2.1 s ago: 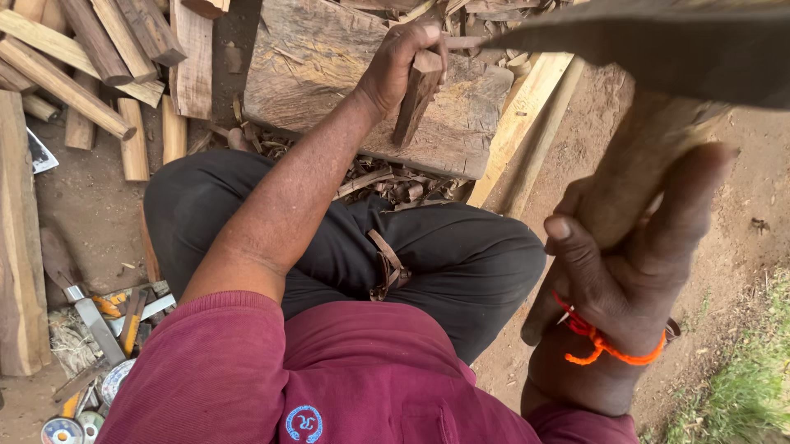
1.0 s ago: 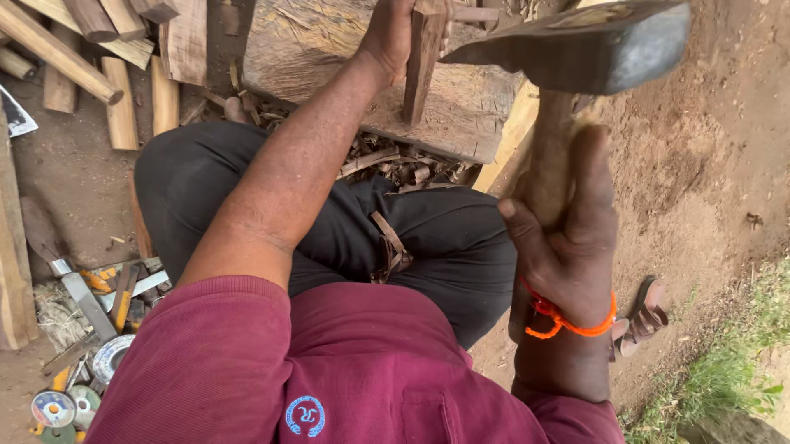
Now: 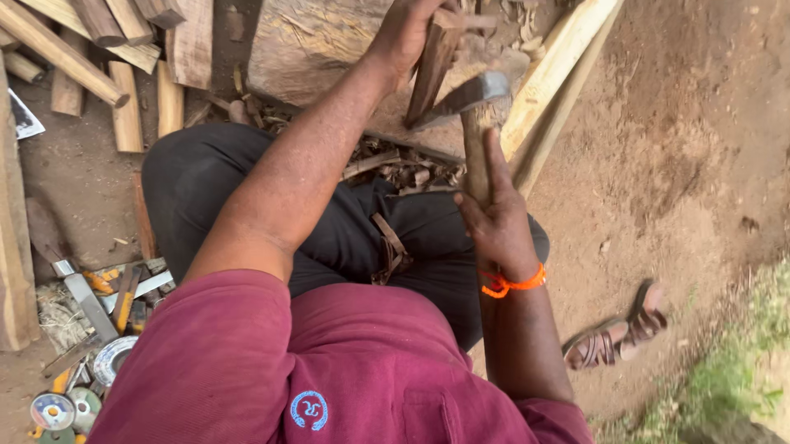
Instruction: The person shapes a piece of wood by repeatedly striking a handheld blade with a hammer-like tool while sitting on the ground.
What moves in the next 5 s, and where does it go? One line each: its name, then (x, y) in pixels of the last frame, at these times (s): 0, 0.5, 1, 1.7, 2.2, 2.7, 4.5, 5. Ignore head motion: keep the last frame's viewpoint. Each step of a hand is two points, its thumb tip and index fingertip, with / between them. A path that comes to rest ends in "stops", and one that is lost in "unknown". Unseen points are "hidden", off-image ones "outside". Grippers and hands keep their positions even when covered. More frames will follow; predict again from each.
adze with wooden handle: (480, 130) (502, 124) (474, 131) (477, 125) (472, 141) (467, 139) (531, 113) (741, 196)
short dark wood piece: (432, 69) (421, 59) (421, 69) (429, 78) (424, 82) (419, 72) (433, 89) (430, 74)
left hand: outside/(455, 22) outside/(444, 18) outside/(441, 21) outside/(438, 25) outside/(436, 18) outside/(441, 17) (460, 15)/(467, 32) (453, 13)/(462, 37)
right hand: (457, 199)/(491, 128) (478, 203)/(525, 132) (458, 200)/(487, 132) (462, 205)/(494, 133) (465, 206)/(488, 134) (452, 203)/(485, 138) (499, 189)/(519, 120) (565, 238)/(640, 176)

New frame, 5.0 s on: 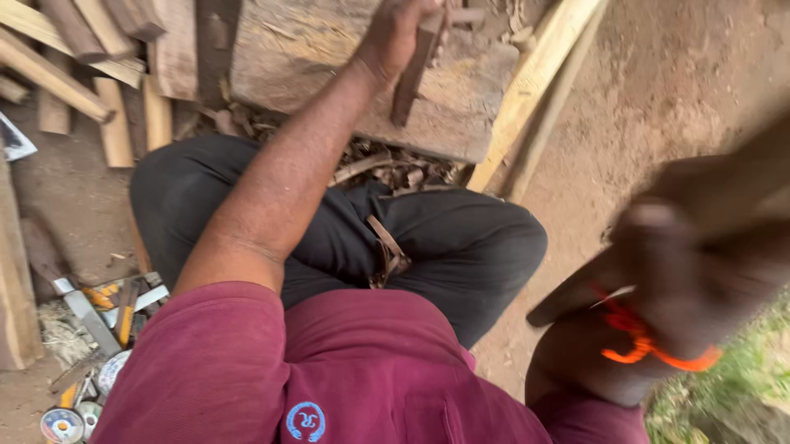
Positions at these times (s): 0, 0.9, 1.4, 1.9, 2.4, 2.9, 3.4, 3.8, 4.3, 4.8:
adze with wooden handle: (734, 179) (551, 99) (596, 91) (435, 118) (460, 107) (448, 130) (479, 121) (476, 121) (506, 108) (496, 101)
short dark wood piece: (416, 69) (418, 67) (411, 64) (396, 63) (405, 69) (408, 73) (412, 62) (407, 60) (423, 67) (426, 72)
left hand: (435, 5)/(446, 29) outside/(442, 27) outside/(431, 19) outside/(428, 20) outside/(427, 27) outside/(429, 10) outside/(414, 3) outside outside/(453, 11) outside/(451, 19)
right hand: (558, 229)/(631, 163) (477, 200)/(513, 127) (489, 203)/(533, 123) (438, 189)/(459, 113) (455, 186)/(483, 112) (447, 188)/(463, 123) (467, 187)/(500, 119) (458, 183)/(494, 125) (490, 192)/(535, 113) (489, 187)/(521, 101)

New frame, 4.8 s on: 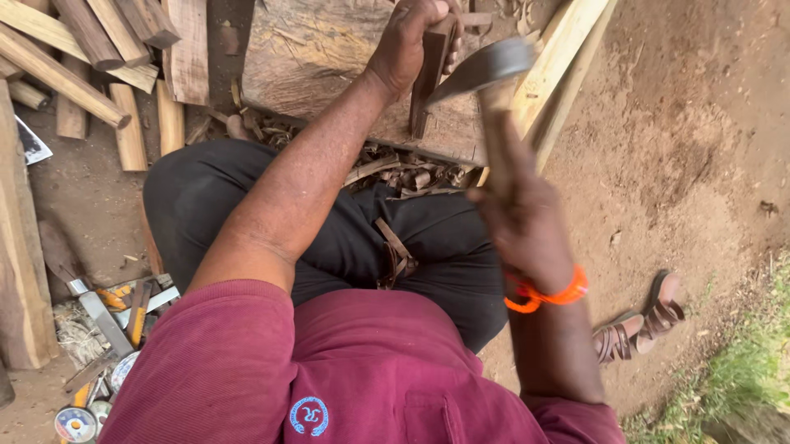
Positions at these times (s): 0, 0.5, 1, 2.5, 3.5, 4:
adze with wooden handle: (495, 109) (499, 103) (477, 113) (595, 98) (486, 128) (488, 129)
short dark wood piece: (427, 79) (426, 88) (428, 82) (412, 63) (419, 69) (432, 70)
left hand: (437, 4)/(451, 27) (446, 24)/(458, 36) (443, 18)/(456, 33) outside/(428, 16) (440, 15)/outside (452, 10)/(457, 15)
right hand: (488, 192)/(519, 109) (489, 190)/(531, 108) (483, 194)/(502, 117) (508, 192)/(591, 109) (467, 190)/(505, 129) (465, 190)/(504, 125)

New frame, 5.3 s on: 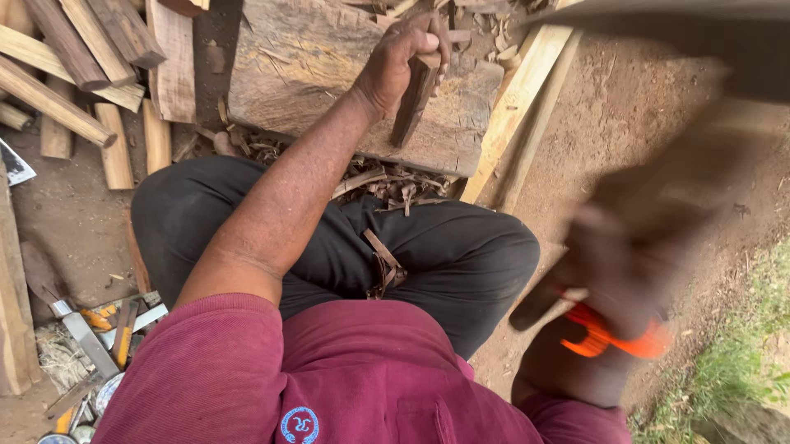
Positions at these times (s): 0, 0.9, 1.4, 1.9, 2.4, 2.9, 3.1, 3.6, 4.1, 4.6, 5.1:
adze with wooden handle: (710, 136) (745, 183) (669, 107) (487, 109) (717, 203) (618, 120) (633, 267) (482, 112) (448, 146) (489, 120) (510, 122)
short dark wood piece: (415, 99) (416, 101) (410, 99) (414, 97) (415, 99) (416, 98) (410, 96) (405, 100) (394, 85) (400, 87) (405, 88)
left hand: (429, 43)/(438, 56) (430, 44)/(440, 58) (426, 44)/(438, 56) (419, 32)/(437, 44) (427, 42)/(439, 59) (427, 37)/(441, 47) (421, 37)/(436, 52) (407, 32)/(425, 44) (388, 7)/(412, 35) (381, 0)/(419, 38) (400, 11)/(426, 42)
right hand: (517, 196)/(591, 110) (543, 209)/(635, 115) (530, 203)/(607, 111) (463, 183)/(503, 107) (506, 207)/(563, 133) (533, 216)/(598, 140) (520, 216)/(580, 144) (473, 203)/(497, 125) (440, 203)/(462, 136) (462, 198)/(491, 126) (474, 199)/(499, 142)

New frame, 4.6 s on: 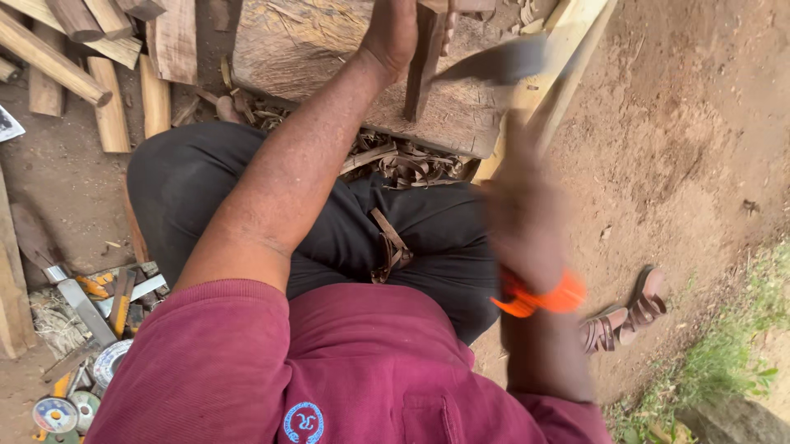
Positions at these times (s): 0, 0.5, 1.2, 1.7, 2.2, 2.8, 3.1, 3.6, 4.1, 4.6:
adze with wooden handle: (521, 109) (547, 113) (500, 106) (521, 113) (539, 92) (631, 109) (490, 110) (476, 111) (479, 104) (462, 114)
short dark wood piece: (423, 64) (428, 65) (432, 56) (438, 71) (439, 74) (434, 77) (429, 75) (424, 72) (425, 64) (426, 55)
left hand: outside/(448, 12) outside/(454, 16) outside/(462, 4) outside/(464, 18) (461, 5)/(464, 18) (454, 8)/(460, 25) (451, 4)/(457, 17) outside/(447, 16) outside/(448, 16) outside/(448, 10)
right hand: (482, 188)/(524, 115) (496, 191)/(536, 134) (482, 183)/(519, 109) (505, 194)/(548, 117) (516, 172)/(580, 109) (536, 198)/(619, 120) (491, 187)/(529, 110) (485, 196)/(517, 125) (472, 181)/(516, 109) (459, 185)/(493, 114)

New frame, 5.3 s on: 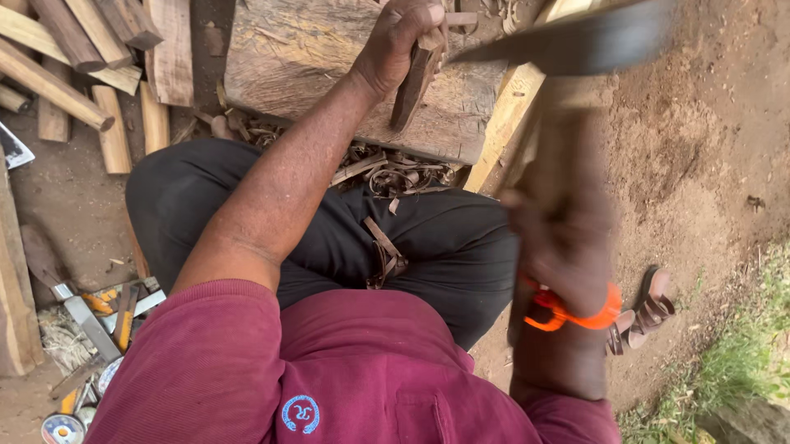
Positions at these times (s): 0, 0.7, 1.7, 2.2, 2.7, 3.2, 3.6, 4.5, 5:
adze with wooden handle: (570, 105) (550, 95) (479, 112) (475, 116) (444, 130) (536, 118) (467, 129) (466, 131) (536, 106)
left hand: (432, 22)/(437, 43) (429, 19)/(441, 34) (441, 24)/(445, 27) unknown
right hand: (511, 205)/(577, 126) (493, 187)/(527, 125) (465, 196)/(499, 120) (463, 195)/(488, 124) (449, 197)/(468, 125) (496, 197)/(549, 119) (455, 195)/(486, 126) (453, 198)/(480, 131) (502, 198)/(554, 121)

